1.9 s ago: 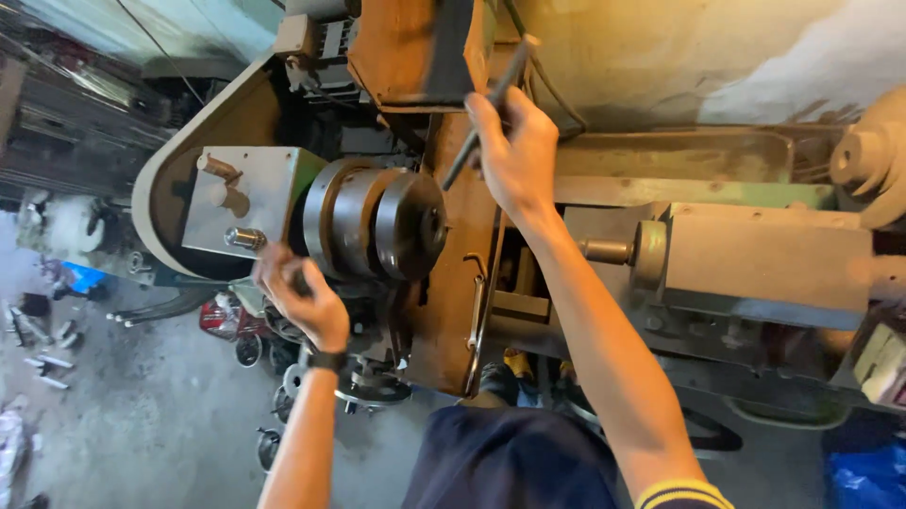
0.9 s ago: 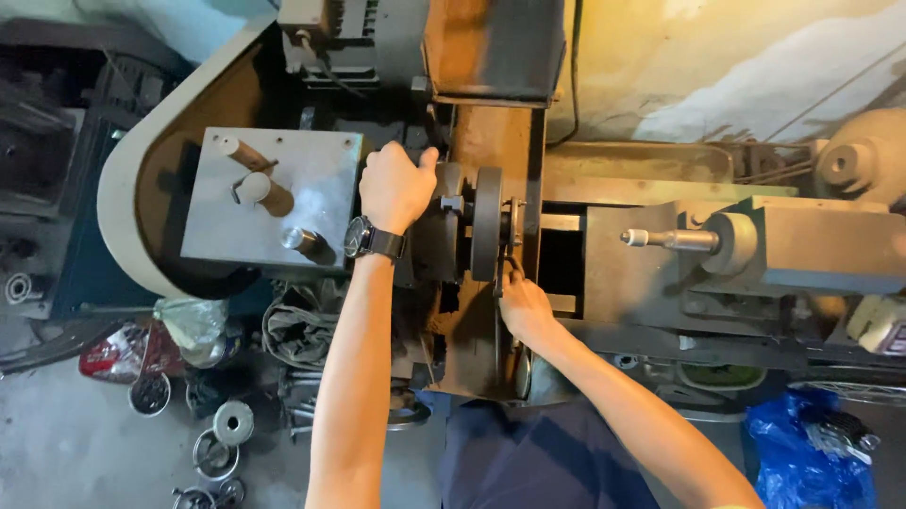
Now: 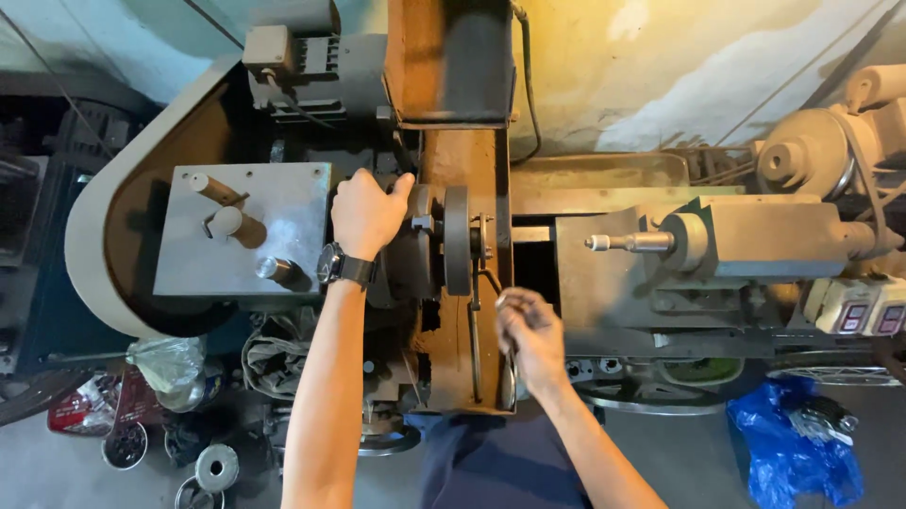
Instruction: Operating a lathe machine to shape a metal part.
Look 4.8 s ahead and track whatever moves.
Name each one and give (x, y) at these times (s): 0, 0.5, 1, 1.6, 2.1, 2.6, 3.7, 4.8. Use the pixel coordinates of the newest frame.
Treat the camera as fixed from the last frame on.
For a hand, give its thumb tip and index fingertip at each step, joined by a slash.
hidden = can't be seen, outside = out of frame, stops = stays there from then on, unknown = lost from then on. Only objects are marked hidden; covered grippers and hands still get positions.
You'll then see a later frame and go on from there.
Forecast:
steel rod: (476, 353) (476, 353) (476, 353) (476, 353) (476, 353) (476, 353) (476, 353) (565, 319)
round lathe chuck: (420, 240) (419, 243) (418, 243) (406, 241) (415, 237) (407, 238) (412, 232) (394, 243)
black hex key: (493, 281) (488, 252) (489, 256) (492, 253) (487, 261) (493, 269) (494, 285) (519, 261)
left hand: (410, 179)/(372, 190) (411, 179)/(371, 190) (410, 180)/(372, 190) (382, 249)/(344, 218) (384, 206)/(355, 187) (378, 235)/(347, 209) (384, 201)/(354, 183) (362, 177)/(335, 190)
right hand: (502, 315)/(500, 301) (491, 265)/(489, 249) (493, 264)/(491, 252) (504, 263)/(503, 249) (490, 269)/(488, 254) (500, 271)/(499, 258) (495, 268)/(498, 252) (508, 335)/(509, 330)

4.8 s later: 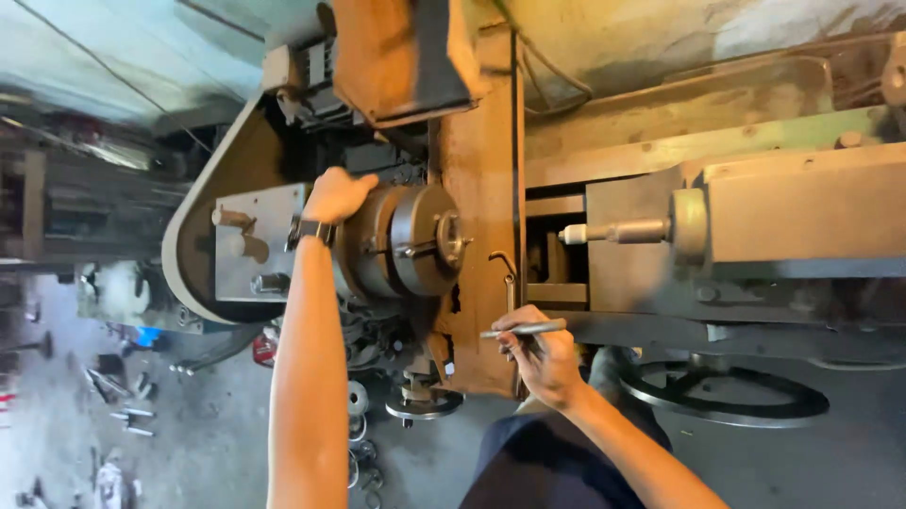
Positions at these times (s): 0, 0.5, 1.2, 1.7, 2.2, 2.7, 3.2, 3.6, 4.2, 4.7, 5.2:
steel rod: (524, 329) (523, 333) (503, 336) (484, 322) (491, 301) stops
round lathe chuck: (399, 240) (384, 243) (399, 233) (413, 220) stops
small handwheel: (422, 404) (422, 404) (422, 404) (422, 404) (422, 404) (444, 353) (461, 374) (461, 373) (436, 374) (417, 374) (439, 381)
left hand: (373, 177)/(357, 190) (408, 336)/(393, 322) (341, 224)/(327, 213) (411, 365)/(403, 349) (410, 373)/(397, 369) (411, 362)/(414, 365) (478, 388)/(478, 383) (465, 384)/(467, 380) (437, 393)/(437, 390) (408, 374)/(412, 377) (427, 377)/(422, 382)
right hand: (501, 331)/(498, 328) (506, 337)/(505, 330) (500, 345)/(483, 330) (487, 345)/(479, 340) (499, 374)/(491, 367) (485, 368)/(481, 359) (464, 386)/(461, 379) stops

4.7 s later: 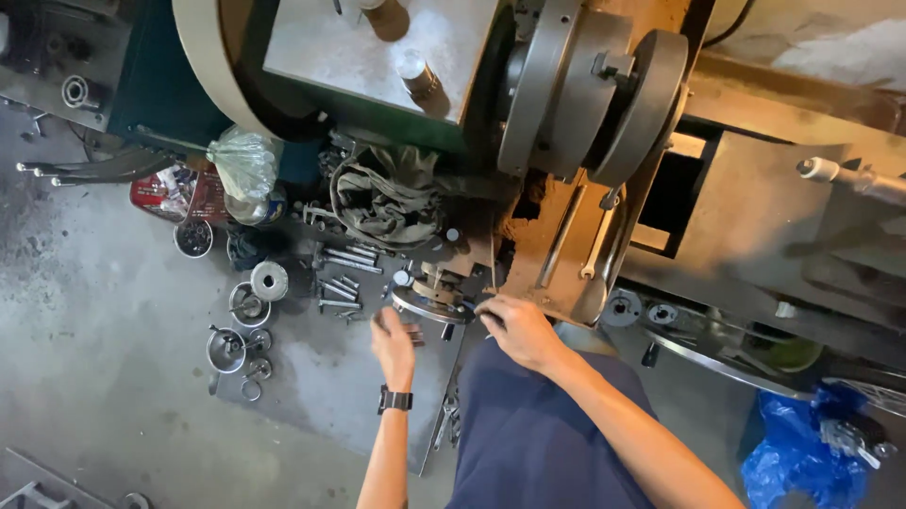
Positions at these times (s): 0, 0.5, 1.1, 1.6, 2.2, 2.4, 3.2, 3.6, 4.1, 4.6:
small handwheel: (430, 305) (435, 319) (467, 306) stops
large handwheel: (732, 362) (732, 362) (718, 335) (721, 340) (742, 326) (748, 322) (719, 351) (728, 352) (754, 360) (742, 356)
grinding spindle carriage: hidden hidden outside outside (834, 125) (840, 115) (742, 163) (748, 162) (783, 169) outside
left hand: (391, 306)/(388, 310) (410, 313)/(400, 318) (759, 375)/(752, 341) (657, 332)/(666, 310) (725, 323)/(716, 307) (727, 324)/(717, 306) (747, 361)/(737, 346) (764, 382)/(757, 359) (738, 369)/(731, 359) (542, 353)/(547, 345)
right hand: (484, 320)/(480, 313) (482, 325)/(479, 316) (712, 363)/(696, 323) (730, 380)/(731, 384) (745, 375)/(749, 381) (636, 356)/(638, 344) (729, 391)/(752, 393) (721, 402)/(737, 391) (728, 403)/(743, 398) (739, 380)/(740, 351)

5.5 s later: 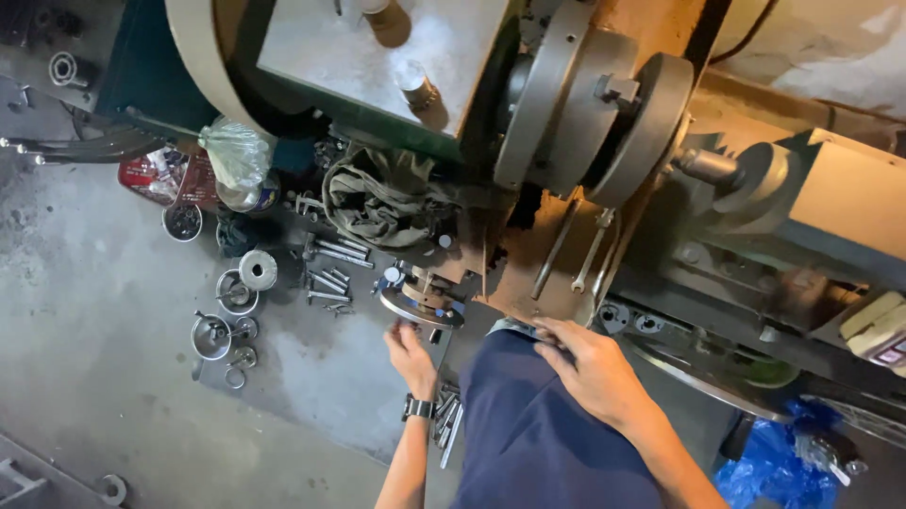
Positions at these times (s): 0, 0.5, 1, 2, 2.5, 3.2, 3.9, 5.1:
steel rod: (556, 247) (556, 247) (538, 260) (635, 306) (700, 356) (763, 406) (522, 348) (602, 300)
small handwheel: (420, 308) (429, 307) (439, 329) (439, 329) (439, 329) (439, 329) (411, 298) hidden
large handwheel: (708, 382) (708, 382) (708, 382) (708, 382) (688, 375) (692, 375) (725, 394) (725, 394)
grinding spindle carriage: (852, 209) (852, 209) (852, 209) (852, 209) (673, 171) (758, 199) (894, 210) (894, 210)
left hand: (414, 327)/(405, 317) (402, 287)/(408, 289) (480, 264)/(483, 240) (498, 273)/(491, 250) (672, 398)/(702, 365) (659, 413)/(664, 380) (403, 288)/(367, 290) (531, 100)/(509, 59)
right hand: (539, 350)/(538, 321) (543, 341)/(539, 317) (527, 271)/(534, 251) (609, 310)/(608, 300) (762, 386)/(753, 410) (746, 407)/(740, 417) (501, 352)/(490, 335) (590, 298)/(587, 281)

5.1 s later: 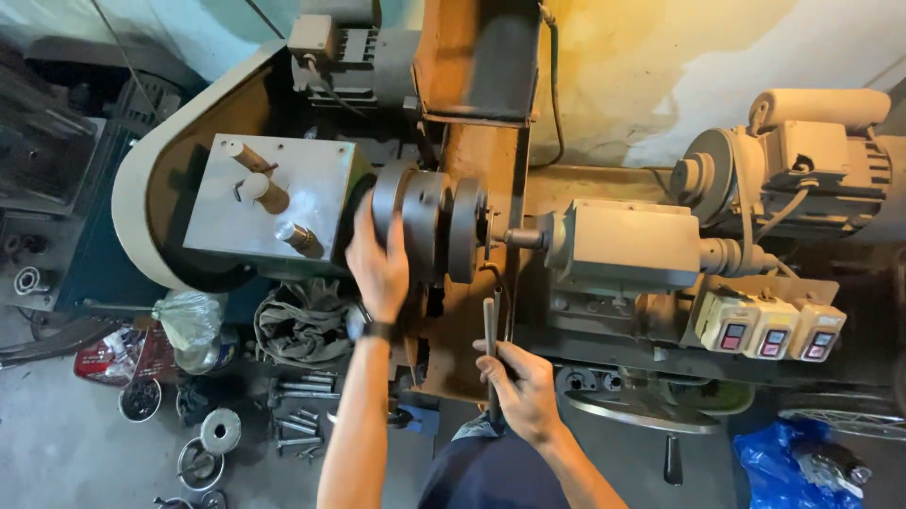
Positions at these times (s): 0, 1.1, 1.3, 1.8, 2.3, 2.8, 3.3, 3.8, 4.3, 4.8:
steel rod: (491, 361) (482, 365) (454, 391) (484, 388) (505, 379) (488, 372) (487, 370) (464, 379) (476, 370) (493, 366)
round lathe chuck: (428, 223) (433, 224) (433, 224) (433, 224) (423, 216) (415, 249) (415, 242) (415, 242) (415, 242) (421, 211)
small handwheel: hidden (383, 399) (382, 402) (337, 448) (337, 448) (337, 448) (337, 448) (373, 411) (353, 420) (353, 420)
left hand: (396, 218)/(373, 193) (338, 390)/(321, 386) (359, 389)/(336, 394) (308, 373)/(314, 359) (407, 148)/(382, 158) (383, 280)/(351, 262) (396, 295)/(373, 277) (352, 390)/(339, 397) (321, 378)/(311, 379) (406, 148)/(383, 156)
right hand: (481, 361)/(479, 347) (472, 368)/(469, 357) (445, 397)/(444, 382) (474, 390)/(472, 380) (498, 377)/(492, 367) (480, 370)/(475, 363) (479, 371)/(472, 363) (454, 382)/(450, 372) (468, 372)/(462, 364) (486, 364)/(478, 357)

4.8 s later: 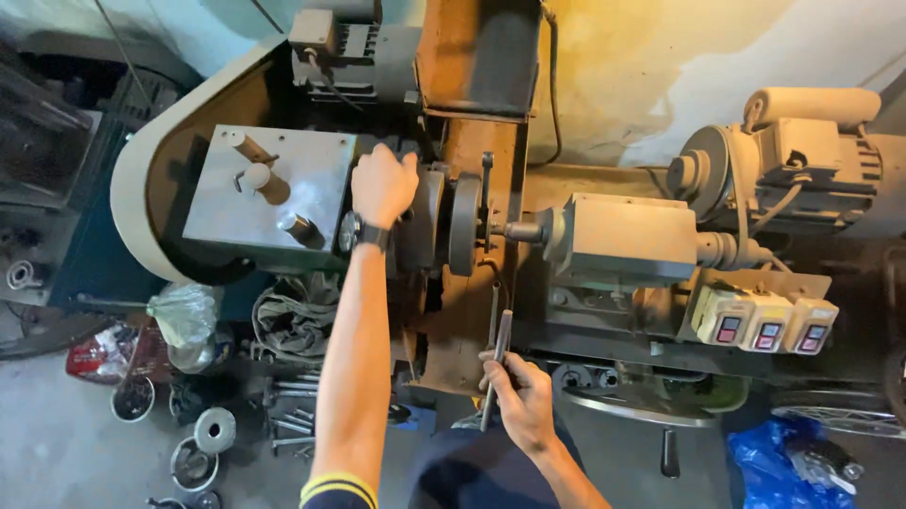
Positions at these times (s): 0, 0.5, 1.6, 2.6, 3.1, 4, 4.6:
steel rod: (495, 369) (488, 371) (473, 391) (508, 392) (489, 386) (517, 141) (491, 156)
round lathe chuck: (425, 216) (437, 229) (437, 229) (438, 233) (424, 239) stops
left hand: (410, 157)/(387, 164) (398, 287)/(373, 271) (372, 403)/(331, 414) (419, 173)/(396, 186) (391, 287)/(359, 268) (409, 170)/(392, 175) (422, 173)/(393, 181)
right hand: (489, 367)/(481, 360) (480, 367)/(475, 362) (465, 392)/(459, 383) (503, 388)/(497, 381) (482, 381)/(477, 377) (509, 133)/(511, 143) (481, 153)/(488, 164)

